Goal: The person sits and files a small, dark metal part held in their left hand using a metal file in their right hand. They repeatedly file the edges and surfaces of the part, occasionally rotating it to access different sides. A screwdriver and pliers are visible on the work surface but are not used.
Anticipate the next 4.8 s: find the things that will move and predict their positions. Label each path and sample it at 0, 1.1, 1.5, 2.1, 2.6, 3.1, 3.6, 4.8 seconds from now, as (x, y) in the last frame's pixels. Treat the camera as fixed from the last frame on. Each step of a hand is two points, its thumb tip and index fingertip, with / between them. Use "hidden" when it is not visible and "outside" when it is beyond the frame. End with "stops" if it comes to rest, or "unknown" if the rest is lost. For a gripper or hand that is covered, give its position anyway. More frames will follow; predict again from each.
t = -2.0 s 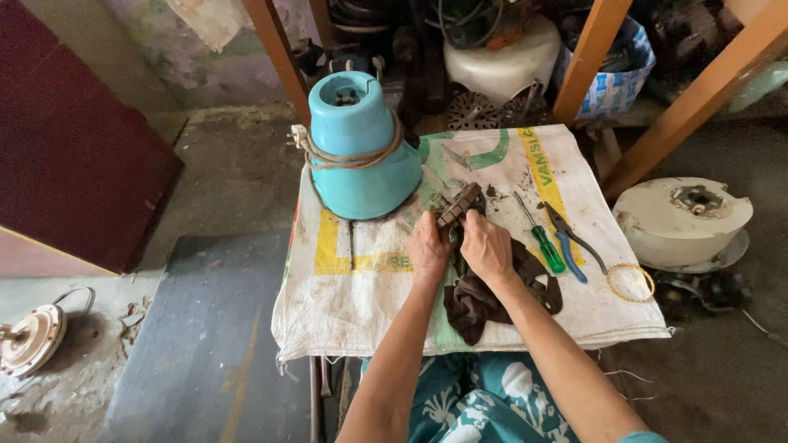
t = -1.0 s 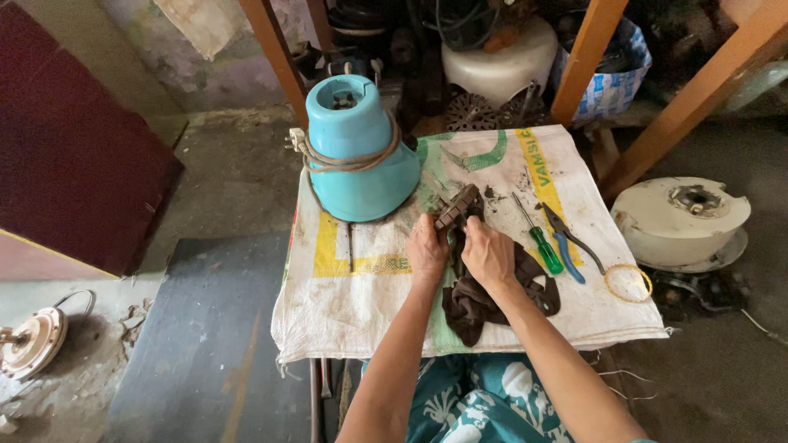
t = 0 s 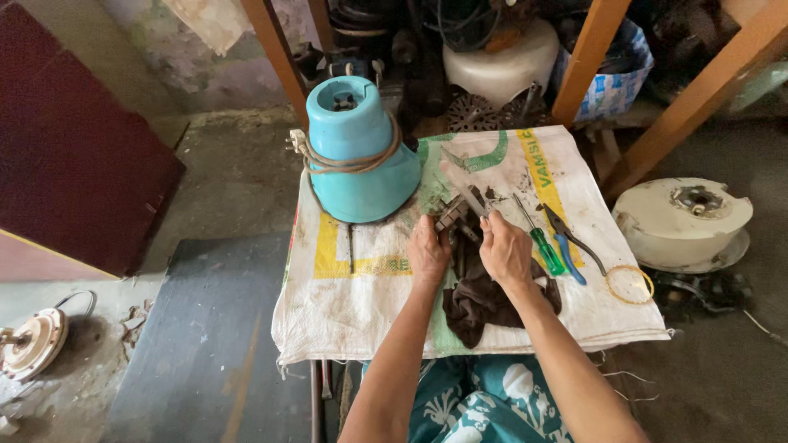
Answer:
flat metal file: (465, 191) (448, 189) (450, 190) (449, 190) (458, 193) (454, 186) (465, 202) (495, 189)
right hand: (483, 218)/(492, 228) (471, 217)/(478, 222) (472, 215)/(480, 222) (472, 213)/(478, 225) (481, 217)/(483, 237) (476, 215)/(480, 230) (496, 221)/(498, 217) (499, 216)/(506, 229)

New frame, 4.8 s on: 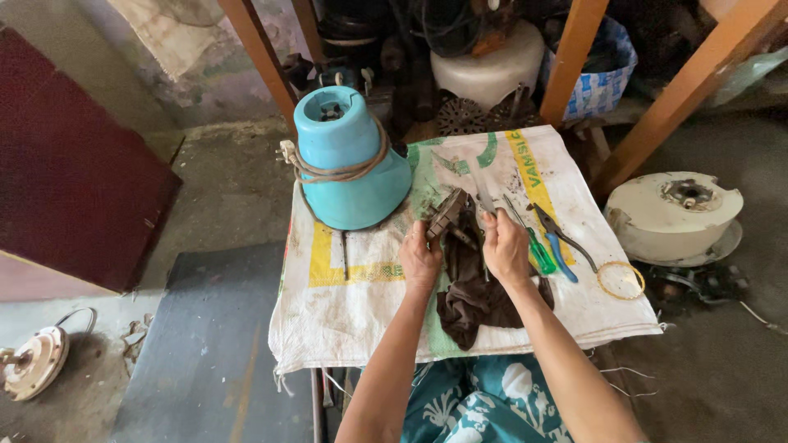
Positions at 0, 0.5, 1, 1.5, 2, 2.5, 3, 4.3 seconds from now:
small dark metal part: (446, 214) (444, 214) (447, 211) (446, 211) (445, 211) (447, 208) (461, 203) (452, 210)
flat metal file: (481, 187) (459, 196) (452, 201) (444, 200) (501, 177) (494, 182) (487, 184) (451, 203)
left hand: (432, 236)/(426, 225) (433, 237)/(424, 223) (431, 235)/(425, 224) (432, 238)/(424, 226) (447, 229)/(424, 217) (436, 231)/(426, 217) (469, 213)/(440, 190) (440, 225)/(429, 209)
right hand: (486, 213)/(494, 226) (484, 218)/(486, 219) (475, 221)/(483, 232) (471, 219)/(483, 231) (503, 211)/(504, 222) (498, 212)/(499, 219) (496, 213)/(495, 222) (472, 224)/(481, 234)

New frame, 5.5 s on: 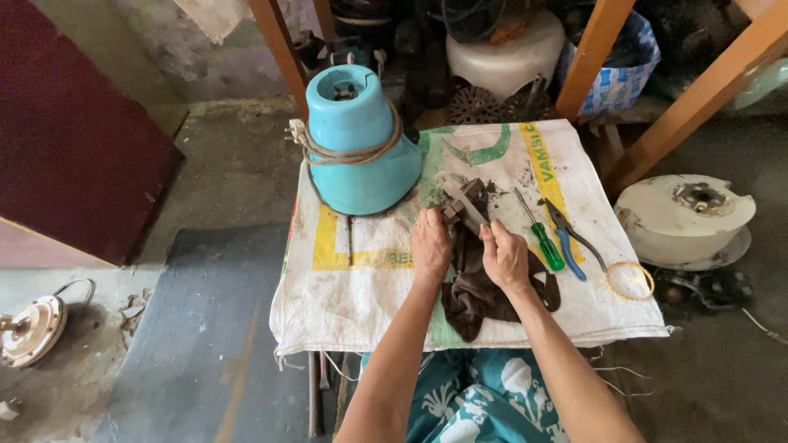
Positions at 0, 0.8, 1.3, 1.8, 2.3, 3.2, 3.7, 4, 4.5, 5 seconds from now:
flat metal file: (462, 199) (462, 197) (458, 195) (480, 188) (452, 182) (526, 170) (503, 163) (501, 168) (510, 164) (508, 166)
right hand: (482, 226)/(489, 236) (486, 221)/(488, 238) (481, 218)/(486, 230) (501, 215)/(504, 233) (469, 211)/(473, 224) (492, 199)/(483, 199) (463, 194)/(471, 198) (461, 199)/(467, 194) (471, 196)/(477, 195) (466, 199)/(473, 199)

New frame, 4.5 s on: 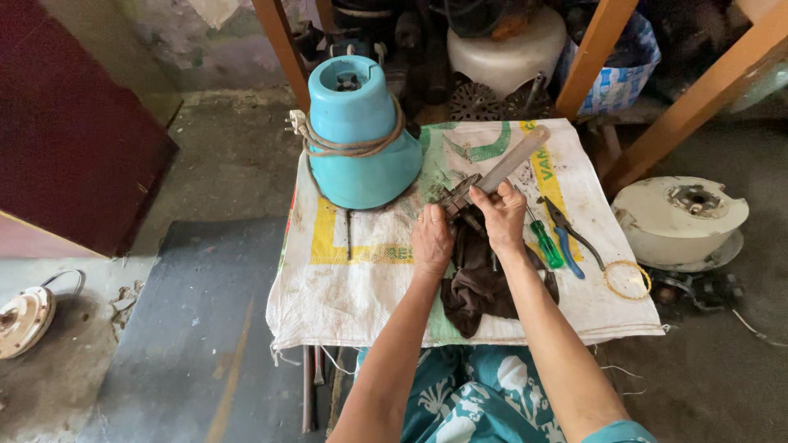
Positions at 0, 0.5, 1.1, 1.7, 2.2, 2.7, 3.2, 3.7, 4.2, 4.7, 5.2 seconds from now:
flat metal file: (513, 160) (511, 161) (512, 159) (510, 162) (505, 160) (509, 160) (496, 161) (490, 142) (468, 143) (448, 152) (440, 158)
right hand: (473, 191)/(479, 190) (468, 194)/(475, 194) (471, 191)/(475, 190) (468, 191)/(472, 190) (466, 194)/(469, 189) (468, 191)/(474, 191) (462, 199)/(466, 195) (469, 185)/(472, 177) (456, 191)/(462, 184) (455, 195)/(452, 181) (454, 201)/(452, 187)

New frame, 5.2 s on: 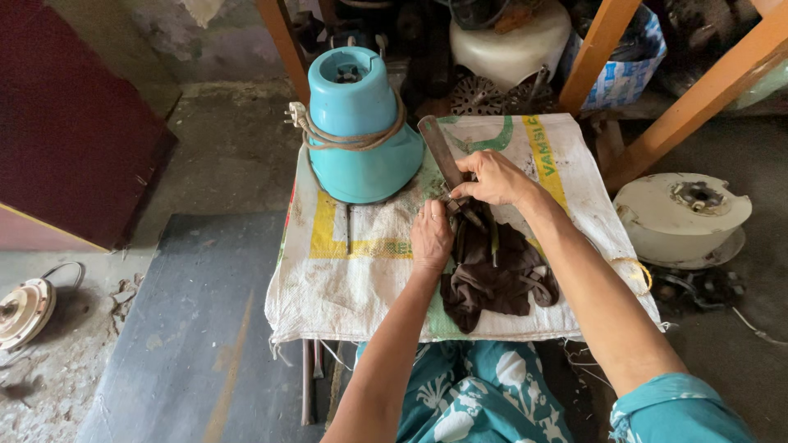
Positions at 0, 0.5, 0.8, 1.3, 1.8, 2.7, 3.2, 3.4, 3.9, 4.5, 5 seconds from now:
flat metal file: (440, 154) (447, 145) (443, 152) (448, 145) (453, 141) (451, 142) (448, 145) (446, 150) (453, 142) (458, 139) (449, 149)

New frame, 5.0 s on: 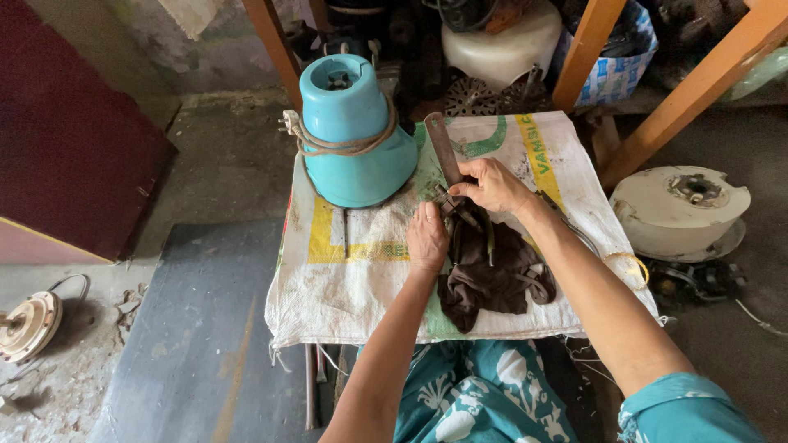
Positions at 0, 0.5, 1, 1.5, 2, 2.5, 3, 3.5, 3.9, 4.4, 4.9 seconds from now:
flat metal file: (442, 151) (449, 141) (453, 140) (447, 143) (455, 141) (446, 150) (454, 142) (453, 151) (449, 146) (444, 154) (448, 146)

